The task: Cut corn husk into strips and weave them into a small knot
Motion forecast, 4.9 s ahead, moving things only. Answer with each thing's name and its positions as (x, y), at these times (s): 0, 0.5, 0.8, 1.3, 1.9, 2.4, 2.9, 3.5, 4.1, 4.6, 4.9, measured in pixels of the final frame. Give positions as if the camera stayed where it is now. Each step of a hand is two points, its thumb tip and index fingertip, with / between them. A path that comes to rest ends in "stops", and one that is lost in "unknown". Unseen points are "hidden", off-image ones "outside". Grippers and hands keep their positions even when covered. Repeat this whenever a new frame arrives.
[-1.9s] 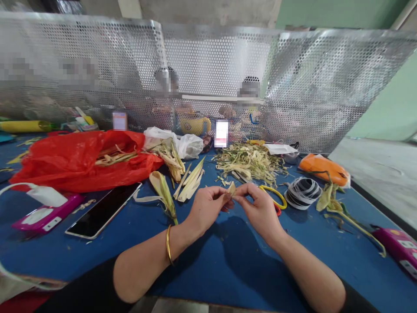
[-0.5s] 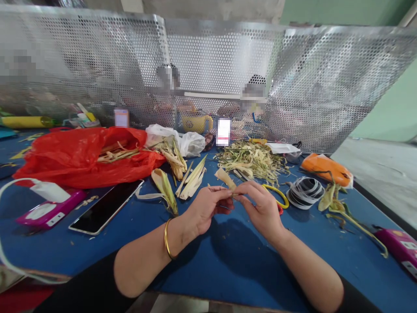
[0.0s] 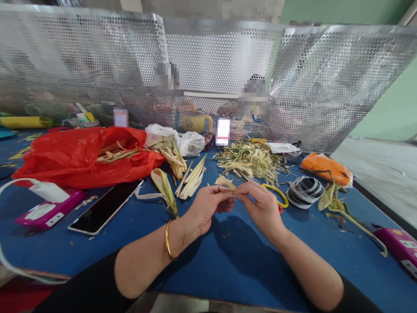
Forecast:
small corn husk piece: (227, 184) (235, 186) (238, 188) (230, 180) (228, 183) (234, 183) (233, 184) (232, 183) (233, 182) (231, 184) (234, 186)
right hand: (238, 193)/(235, 199) (236, 193)/(238, 197) (237, 192)/(243, 195) (236, 193)/(235, 196) (238, 192)/(235, 197) (237, 193)/(236, 197) (238, 193)/(241, 196) (238, 192)/(238, 196) (237, 192)/(239, 194) (237, 193)/(236, 197) (238, 192)/(240, 195)

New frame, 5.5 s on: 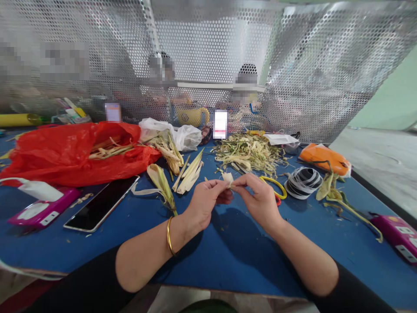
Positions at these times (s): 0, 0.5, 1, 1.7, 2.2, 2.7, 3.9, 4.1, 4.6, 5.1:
small corn husk piece: (228, 178) (229, 180) (232, 183) (229, 183) (231, 183) (231, 185) stops
left hand: (233, 182)/(230, 189) (234, 185)/(232, 188) (234, 185)/(233, 189) (234, 182)/(229, 192) (234, 183)/(232, 186) (233, 183)/(233, 188) (235, 187)/(236, 188) (235, 188)/(236, 187) (235, 186)/(233, 188) (241, 190)/(238, 197)
right hand: (235, 186)/(233, 189) (233, 187)/(236, 190) (235, 186)/(237, 184) (234, 187)/(233, 190) (234, 185)/(235, 189) (234, 185)/(235, 188) (237, 184)/(238, 181) (236, 182)/(236, 180) (235, 184)/(237, 189) (235, 187)/(237, 191)

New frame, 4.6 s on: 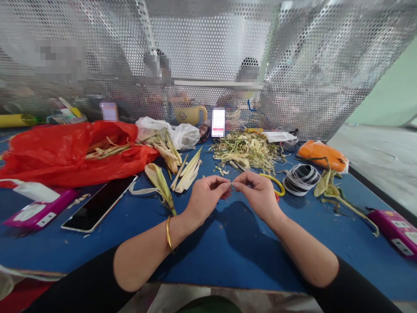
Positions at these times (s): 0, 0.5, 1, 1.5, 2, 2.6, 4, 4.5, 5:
small corn husk piece: (231, 184) (230, 185) (229, 182) (232, 185) (234, 190) (261, 200) (234, 189) (224, 175) (216, 171)
red and yellow scissors: (275, 185) (275, 185) (275, 185) (275, 185) (275, 185) (275, 185) (275, 185) (266, 196) (270, 208)
black spool with white cord: (301, 179) (301, 179) (301, 179) (310, 175) (303, 176) (303, 214) hidden (307, 178) (307, 178)
thin white thread: hidden hidden hidden hidden hidden hidden (247, 225) (236, 215) (225, 210)
left hand: (233, 183)/(232, 186) (239, 188)/(236, 195) (233, 183)/(232, 192) (235, 185)/(234, 195) (240, 190)/(235, 199) (270, 202)/(265, 209) (240, 190)/(234, 199) (225, 177)/(226, 185) (217, 170)/(219, 177)
right hand: (233, 182)/(235, 187) (233, 184)/(235, 189) (258, 170)/(252, 171) (278, 173)/(279, 178) (279, 186)/(277, 191) (270, 233)/(264, 232) unknown

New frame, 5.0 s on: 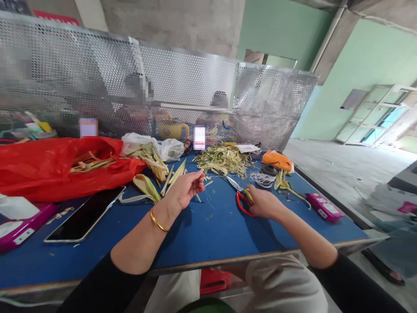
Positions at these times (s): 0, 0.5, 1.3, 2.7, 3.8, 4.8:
small corn husk piece: (201, 172) (203, 173) (205, 175) hidden (204, 182) (209, 182)
red and yellow scissors: (242, 195) (266, 212) (244, 194) (251, 200) stops
crossed corn husk strips: (199, 193) (199, 193) (199, 193) hidden (206, 182) (207, 184)
thin white thread: (210, 202) (209, 202) hidden (213, 197) (222, 213) (221, 215)
left hand: (202, 172)/(204, 177) (202, 172)/(204, 176) (207, 174)/(207, 180) (216, 187)/(218, 188) (203, 181)/(206, 181) (211, 180)/(212, 182)
right hand: (252, 208)/(247, 191) (262, 214)/(254, 208) (244, 198)/(244, 195) (216, 169)/(221, 174) (212, 179)/(215, 182) (215, 177)/(215, 181)

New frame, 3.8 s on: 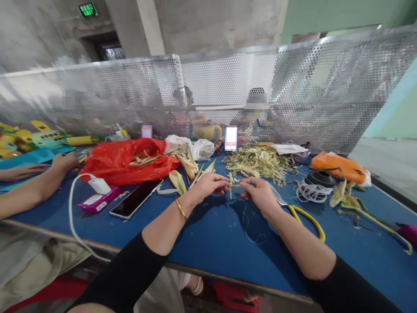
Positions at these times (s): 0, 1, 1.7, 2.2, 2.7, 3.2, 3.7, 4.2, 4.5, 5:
small corn husk piece: (229, 184) (234, 186) (234, 186) (235, 187) (231, 185) (234, 182) (234, 180) (234, 189) (234, 190) (238, 186)
left hand: (229, 184)/(232, 184) (236, 183)/(238, 185) (238, 184)/(241, 188) (240, 189)/(241, 192) (238, 187)/(236, 191) (236, 183)/(233, 188) (233, 180)/(233, 184) (238, 192)/(236, 197) (237, 198)/(236, 204) (241, 187)/(240, 186)
right hand: (238, 183)/(241, 187) (240, 181)/(241, 186) (236, 184)/(237, 186) (236, 184)/(240, 187) (235, 189)/(234, 195) (232, 190)/(236, 195) (245, 183)/(240, 176) (235, 187)/(237, 193) (236, 189)/(234, 188) (240, 179)/(243, 185)

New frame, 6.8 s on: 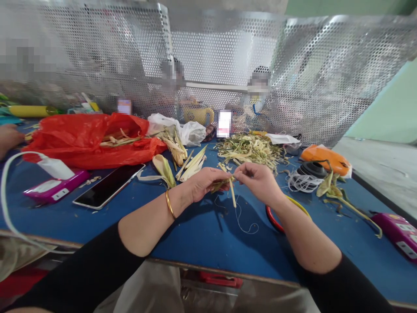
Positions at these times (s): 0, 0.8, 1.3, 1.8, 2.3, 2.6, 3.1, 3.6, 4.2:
small corn husk piece: (230, 178) (231, 178) (225, 166) (230, 169) (238, 174) (233, 170) (233, 170) (233, 174) (242, 176)
crossed corn husk strips: (231, 183) (230, 182) (222, 173) (226, 178) (231, 182) (226, 179) (226, 178) (226, 181) (232, 181)
thin white thread: (240, 217) (239, 216) (239, 215) (243, 208) (245, 178) (257, 168) (243, 176) (239, 176) (228, 203)
left hand: (234, 176)/(231, 182) (234, 179)/(230, 186) (223, 166)/(224, 172) (228, 171)/(229, 175) (233, 178)/(236, 181) (228, 173)/(230, 178) (227, 173)/(230, 177) (231, 176)/(231, 181) (237, 180)/(237, 186)
right hand: (235, 174)/(235, 178) (238, 175)/(236, 180) (243, 198)/(239, 195) (241, 178)/(243, 180) (251, 163)/(254, 166) (290, 146)/(295, 155) (245, 174)/(241, 169) (244, 170)/(243, 178) (235, 174)/(240, 181)

